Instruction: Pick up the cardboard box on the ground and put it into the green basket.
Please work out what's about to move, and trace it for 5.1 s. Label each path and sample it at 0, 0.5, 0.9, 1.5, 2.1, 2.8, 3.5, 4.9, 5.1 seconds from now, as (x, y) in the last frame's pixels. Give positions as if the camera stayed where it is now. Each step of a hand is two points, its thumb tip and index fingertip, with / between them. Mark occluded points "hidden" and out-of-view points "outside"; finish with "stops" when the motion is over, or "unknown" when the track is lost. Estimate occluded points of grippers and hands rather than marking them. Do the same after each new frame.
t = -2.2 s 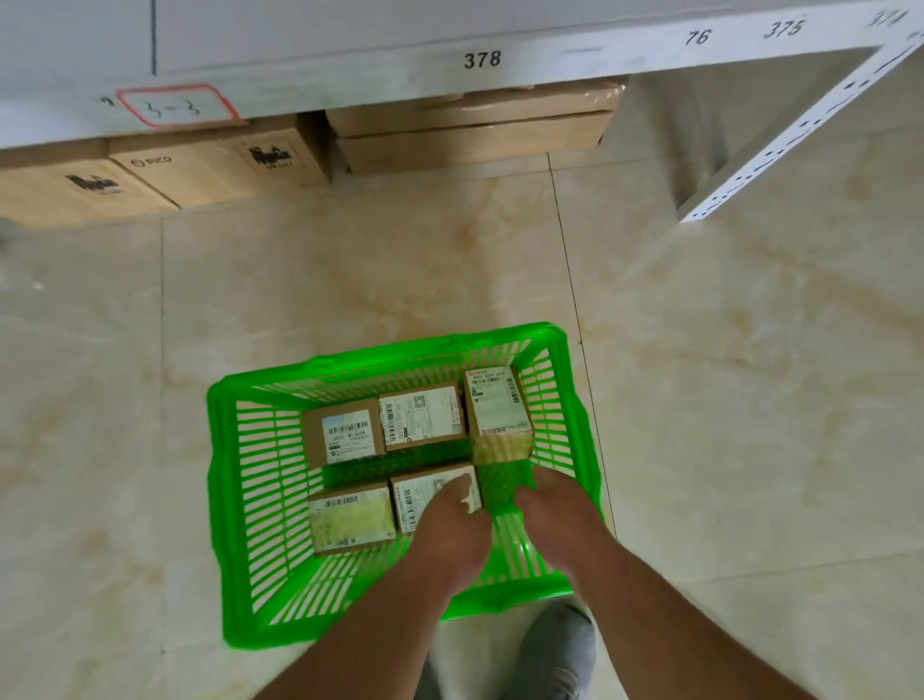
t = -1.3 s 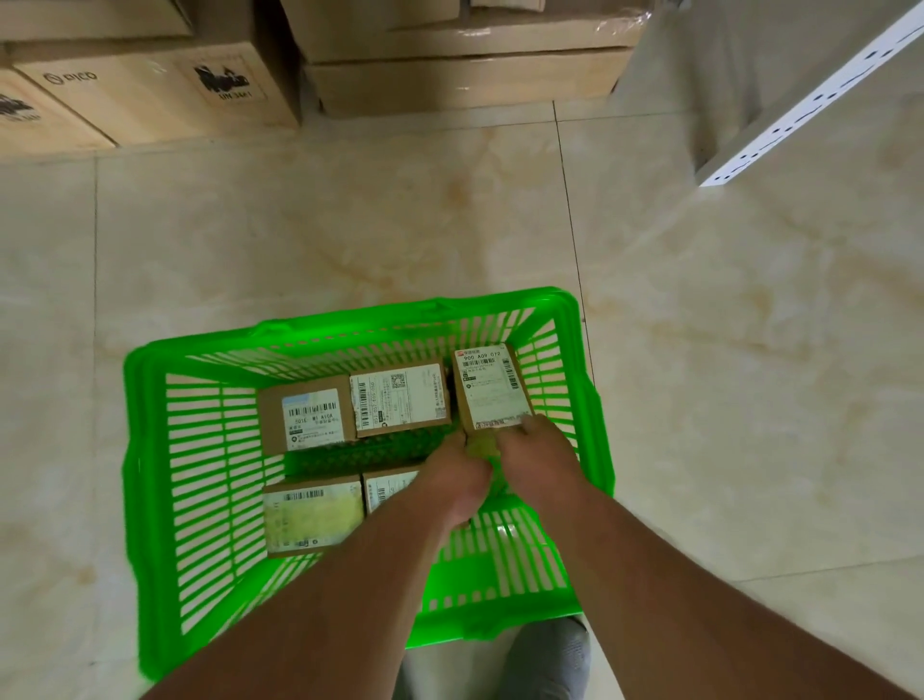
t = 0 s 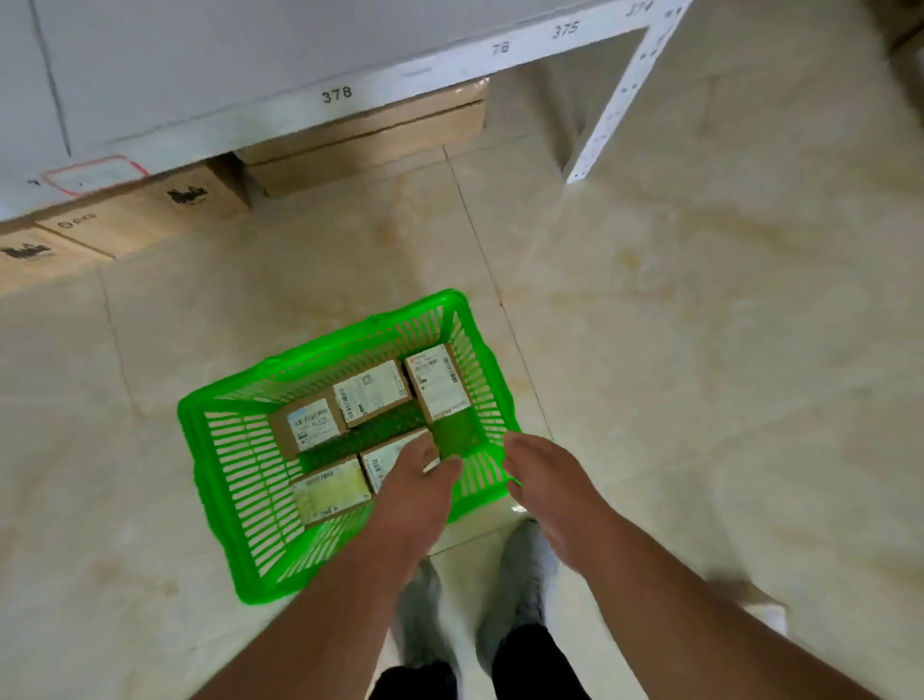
small cardboard box with torn yellowish label: hidden (753, 632) (753, 632) (753, 632) (757, 631) outside outside (294, 500) (294, 500)
left hand: (457, 454)/(435, 431) outside/(649, 627) outside outside (776, 676)/(769, 661) outside outside (286, 547)/(286, 525) (294, 554)/(283, 520)
right hand: (504, 436)/(485, 441) outside outside outside (803, 667)/(783, 664) outside outside (317, 518)/(332, 506) (340, 538)/(355, 526)

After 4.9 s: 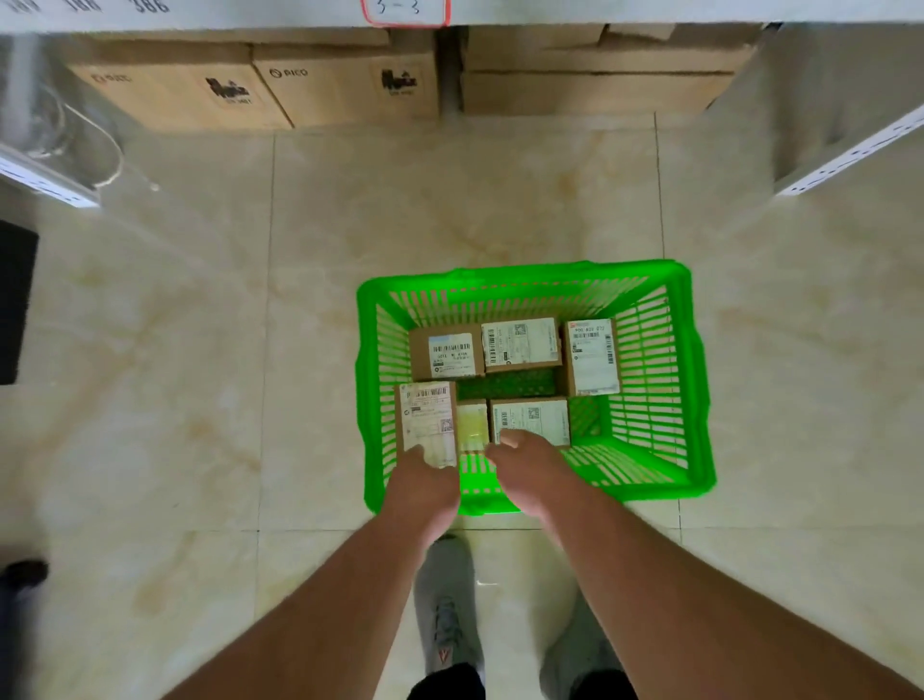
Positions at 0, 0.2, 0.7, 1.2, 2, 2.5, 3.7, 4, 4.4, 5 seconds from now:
small cardboard box with taped barcode label: outside outside outside outside outside outside outside outside outside (679, 546)
left hand: (446, 466)/(439, 444) (494, 477)/(468, 437) outside/(776, 675) outside outside outside outside outside outside (679, 614)/(680, 546)
right hand: (490, 448)/(493, 442) (561, 479)/(555, 472) outside outside outside outside outside outside outside (765, 592)/(706, 535)

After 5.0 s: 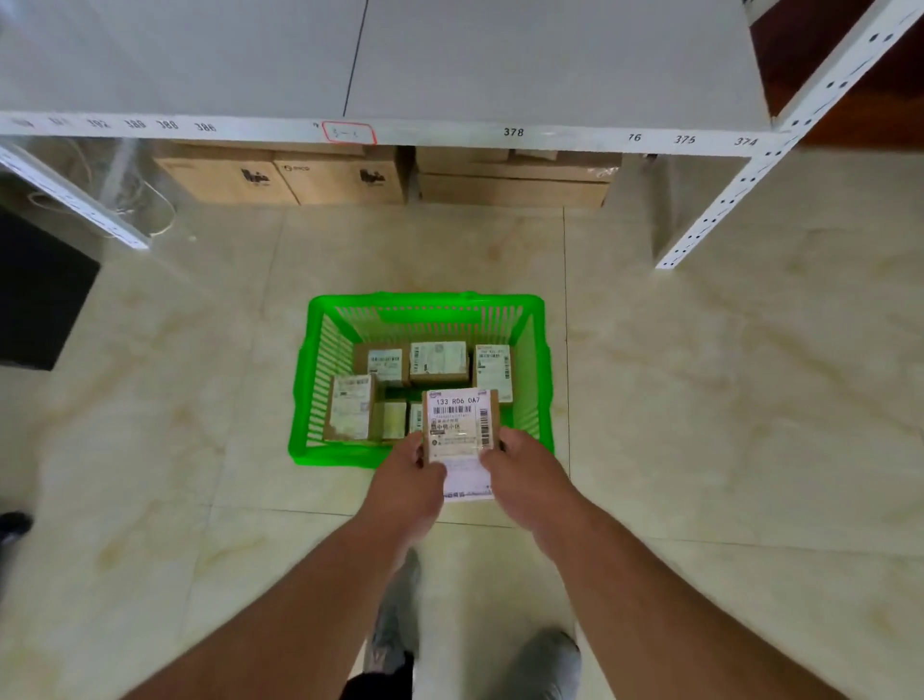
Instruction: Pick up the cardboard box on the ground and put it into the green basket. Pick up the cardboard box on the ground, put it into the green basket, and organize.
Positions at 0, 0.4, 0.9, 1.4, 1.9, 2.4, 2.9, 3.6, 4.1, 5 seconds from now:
small cardboard box with taped barcode label: (461, 442) (425, 401) (422, 410) stops
left hand: (438, 466)/(453, 434) (407, 410)/(413, 396) (408, 417)/(414, 403) (463, 452)/(446, 429) outside/(645, 636) outside outside outside outside outside
right hand: (487, 451)/(470, 428) (436, 407)/(433, 397) (435, 414)/(431, 408) (519, 481)/(516, 473) outside outside outside outside outside outside

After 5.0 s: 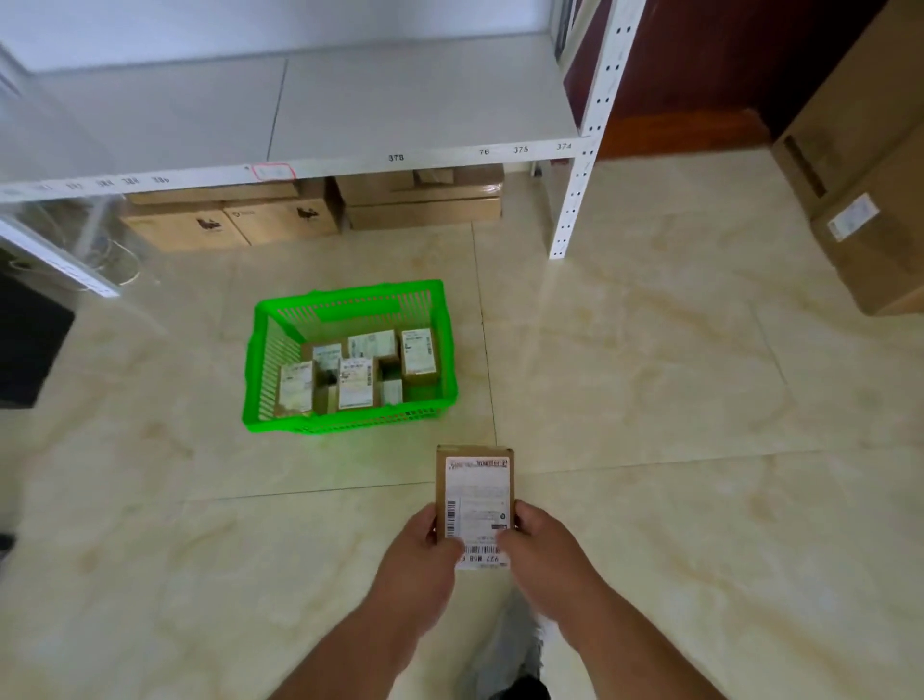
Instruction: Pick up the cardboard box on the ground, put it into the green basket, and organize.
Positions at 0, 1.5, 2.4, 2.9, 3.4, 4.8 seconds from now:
small cardboard box with torn yellowish label: (296, 388) (296, 388) (296, 388) (296, 388) (299, 382) (308, 342)
small cardboard box with pale white label: (475, 505) (410, 361) (393, 354) stops
left hand: (453, 554)/(477, 511) (400, 373)/(410, 361) (316, 368)/(312, 361) (280, 380)/(282, 377) (290, 387)/(294, 388) (309, 361)/(312, 351)
right hand: (502, 536)/(479, 507) (415, 367)/(412, 360) (370, 341)/(372, 341) (310, 364)/(320, 367) (305, 387)/(304, 393) (321, 330)/(332, 326)

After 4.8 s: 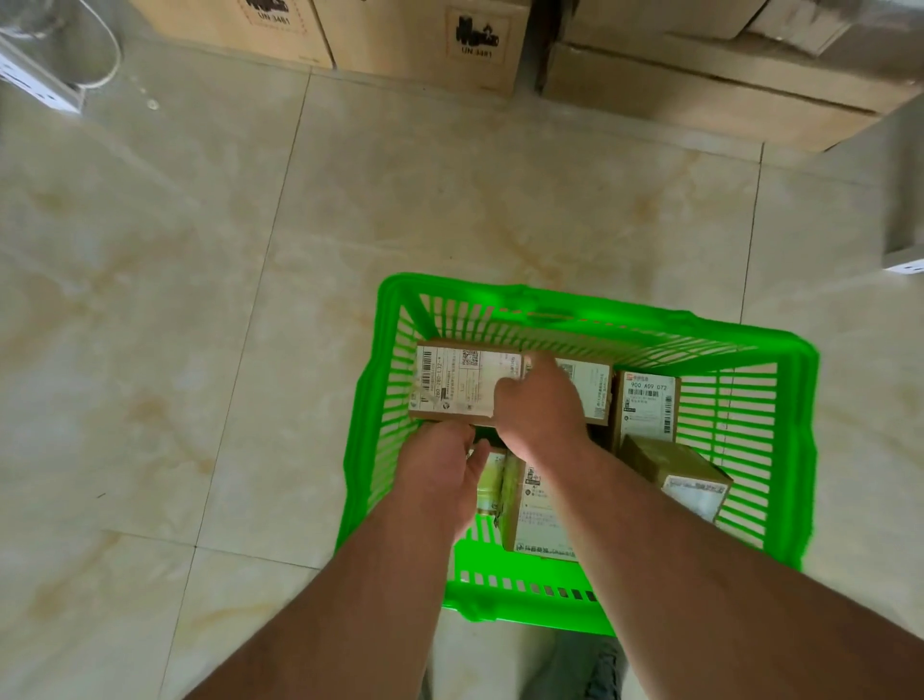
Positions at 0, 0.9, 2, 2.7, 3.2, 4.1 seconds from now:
small cardboard box with taped barcode label: (539, 511) (539, 511) (604, 400) (578, 386) stops
left hand: (476, 449)/(481, 420) (478, 447)/(470, 414) (628, 460)/(613, 426) (608, 450)/(594, 408) (608, 484)/(581, 449) (679, 539)/(696, 491)
right hand: (509, 379)/(521, 357) (525, 395)/(525, 376) (642, 412)/(639, 388) (617, 371)/(619, 347) (686, 425)/(673, 406) (713, 529)/(701, 495)

